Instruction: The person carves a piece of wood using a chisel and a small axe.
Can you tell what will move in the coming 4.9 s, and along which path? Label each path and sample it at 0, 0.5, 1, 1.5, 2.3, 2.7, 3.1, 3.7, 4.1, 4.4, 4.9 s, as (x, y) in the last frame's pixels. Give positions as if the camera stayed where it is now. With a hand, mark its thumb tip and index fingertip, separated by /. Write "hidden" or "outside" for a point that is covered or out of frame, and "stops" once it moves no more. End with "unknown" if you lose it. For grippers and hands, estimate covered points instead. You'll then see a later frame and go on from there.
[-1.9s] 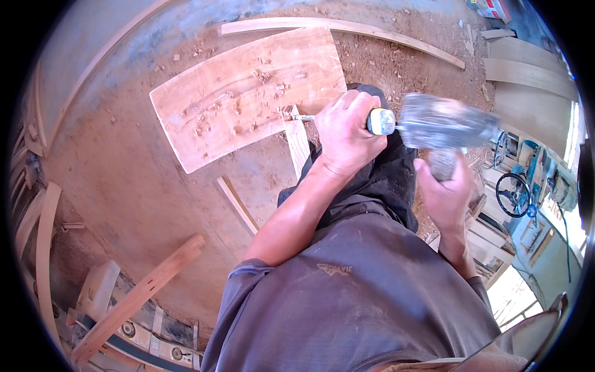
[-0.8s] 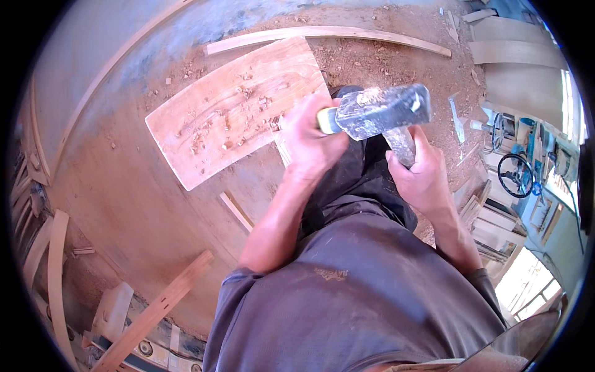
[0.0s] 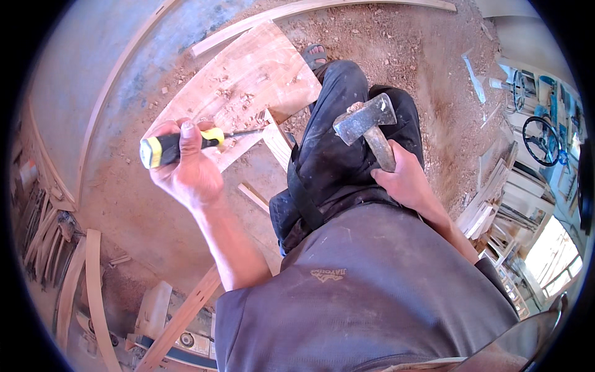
chisel with yellow and black handle: (201, 140) (216, 130) (245, 115) (239, 110) (217, 148) (228, 165) (264, 177) (282, 168) (282, 166) (284, 164) (283, 142)
small axe with wooden handle: (377, 143) (376, 144) (272, 93) (271, 129) (359, 132) (361, 134) (361, 134) (368, 131) (370, 129) (371, 128) (420, 133)
left hand: (185, 126)/(176, 122) (208, 106)/(203, 120) (247, 85)/(242, 92) (262, 104)/(255, 96) (207, 137)/(205, 149) (233, 151)/(223, 163) (283, 159)/(273, 169) (304, 155)/(294, 166) (303, 150)/(294, 163) (309, 151)/(296, 166) (313, 126)/(300, 140)
right hand: (377, 171)/(380, 151) (377, 172)/(379, 150) (303, 104)/(300, 73) (317, 129)/(300, 109) (361, 160)/(366, 130) (359, 160)/(367, 132) (359, 161)/(366, 137) (363, 159)/(371, 139) (363, 158)/(371, 137) (364, 158)/(371, 138) (381, 156)/(388, 144)

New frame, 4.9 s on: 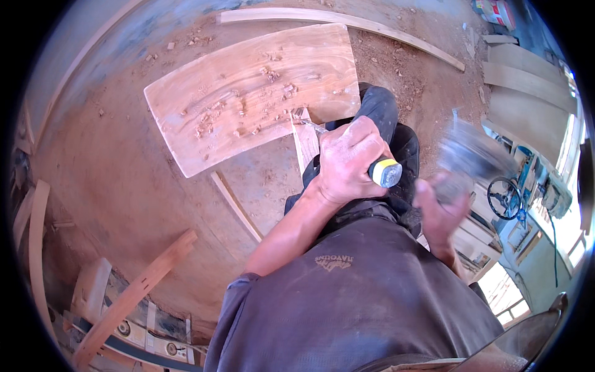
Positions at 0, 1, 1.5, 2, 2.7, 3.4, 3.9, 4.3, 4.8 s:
chisel with yellow and black handle: (351, 152) (348, 135) (351, 137) (279, 150) (290, 128) (282, 125) (309, 112) (317, 126) (318, 135)
small axe with wooden handle: (456, 180) (492, 204) (497, 231) (404, 183) (397, 176) (396, 176) (416, 121) (441, 168) (377, 178)
left hand: (383, 148)/(375, 157) (377, 132)/(371, 135) (373, 133)/(369, 137) (283, 141)/(271, 140) (274, 112)/(269, 117) (274, 108)/(261, 114) (331, 108)/(321, 102) (350, 142)/(324, 111) (344, 134)/(336, 114)
right hand: (421, 188)/(427, 180) (457, 196)/(472, 187) (458, 207)/(471, 207) (395, 203)/(405, 187) (392, 197)/(397, 180) (391, 198)/(396, 181) (417, 154)/(432, 124) (431, 195)/(456, 175) (396, 188)/(404, 175)

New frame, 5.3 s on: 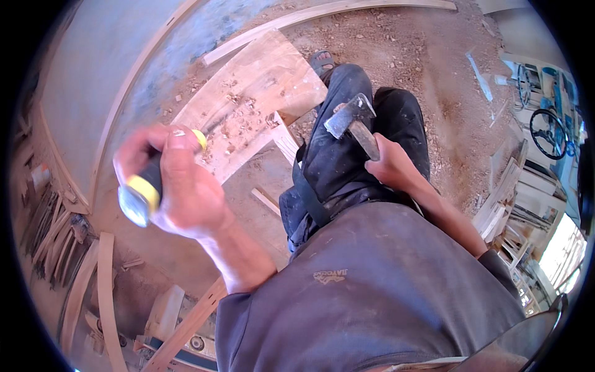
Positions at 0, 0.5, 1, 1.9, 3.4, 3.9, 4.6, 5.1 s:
chisel with yellow and black handle: (172, 163) (219, 132) (227, 127) (266, 129) (228, 122) (221, 110) (230, 117) (232, 118)
small axe with wooden handle: (363, 138) (358, 127) (356, 126) (469, 87) (357, 131) stops
left hand: (186, 143)/(155, 125) (199, 120)/(192, 130) (245, 117)/(244, 119) (293, 110)/(278, 123) (209, 104)/(214, 103) (207, 81)/(205, 97) (221, 95)/(218, 105) (220, 95)/(217, 111)
right hand: (372, 159)/(374, 145) (364, 152)/(362, 139) (362, 150)/(361, 139) (354, 125)/(392, 96) (364, 156)/(365, 140) stops

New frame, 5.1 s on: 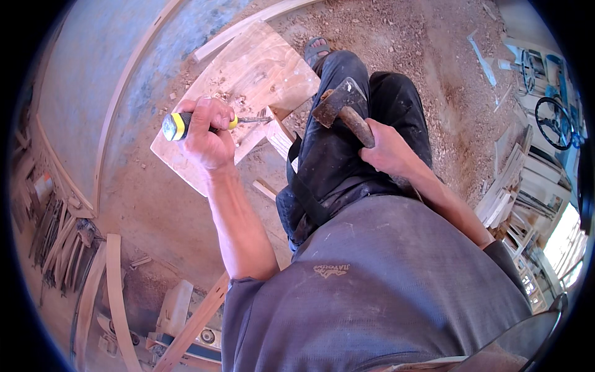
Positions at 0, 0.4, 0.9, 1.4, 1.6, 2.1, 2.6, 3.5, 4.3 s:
chisel with yellow and black handle: (219, 122) (220, 122) (304, 128) (311, 116) (300, 120) (280, 123) (286, 125) (223, 155) (270, 152)
small axe with wooden handle: (357, 126) (357, 126) (379, 114) (461, 117) (443, 135) (393, 135) (390, 134) (401, 143) (388, 124)
left hand: (205, 99)/(204, 116) (206, 100)/(205, 115) (328, 110)/(319, 125) (353, 103)/(339, 110) (333, 99)/(320, 113) (315, 116)/(298, 115) (320, 113)/(303, 116) (235, 135)/(230, 143) (292, 150)/(286, 155)
right hand: (365, 150)/(363, 136) (364, 150)/(363, 134) (371, 140)/(378, 120) (424, 121)/(440, 113) (403, 139)/(416, 122) (375, 148)/(382, 124) (379, 149)/(385, 132) (396, 169)/(406, 148) (388, 148)/(392, 133)

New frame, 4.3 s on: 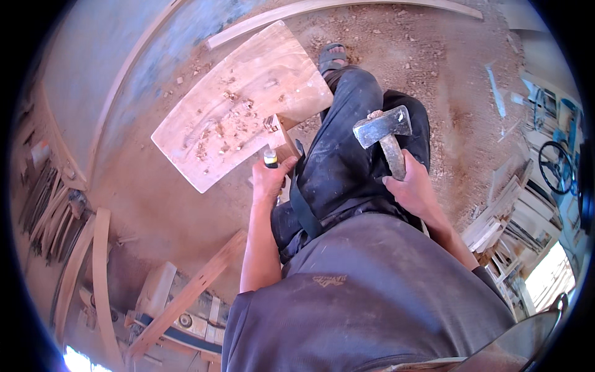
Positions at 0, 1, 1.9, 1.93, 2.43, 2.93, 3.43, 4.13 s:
chisel with yellow and black handle: (271, 159) (276, 167) (213, 163) (213, 160) (227, 148) (233, 150) (239, 151) (273, 104)
small axe with wooden handle: (392, 153) (424, 98) (374, 177) (373, 178) (376, 168) (276, 178) (279, 172) (381, 123)
narrow wooden piece with carved notch: (284, 146) (291, 156) (292, 160) stops
left hand: (293, 161)/(286, 164) (297, 164)/(273, 164) (184, 146)/(181, 157) (184, 143)/(181, 154) (228, 126)/(211, 123) (258, 141)/(238, 128) (260, 134)/(247, 125) (285, 84)/(283, 91)
right hand: (388, 178)/(395, 162) (419, 111)/(416, 95) (372, 202)/(379, 180) (372, 203)/(378, 181) (374, 193)/(381, 168) (319, 180)/(304, 160) (322, 185)/(312, 162) (373, 149)/(375, 130)

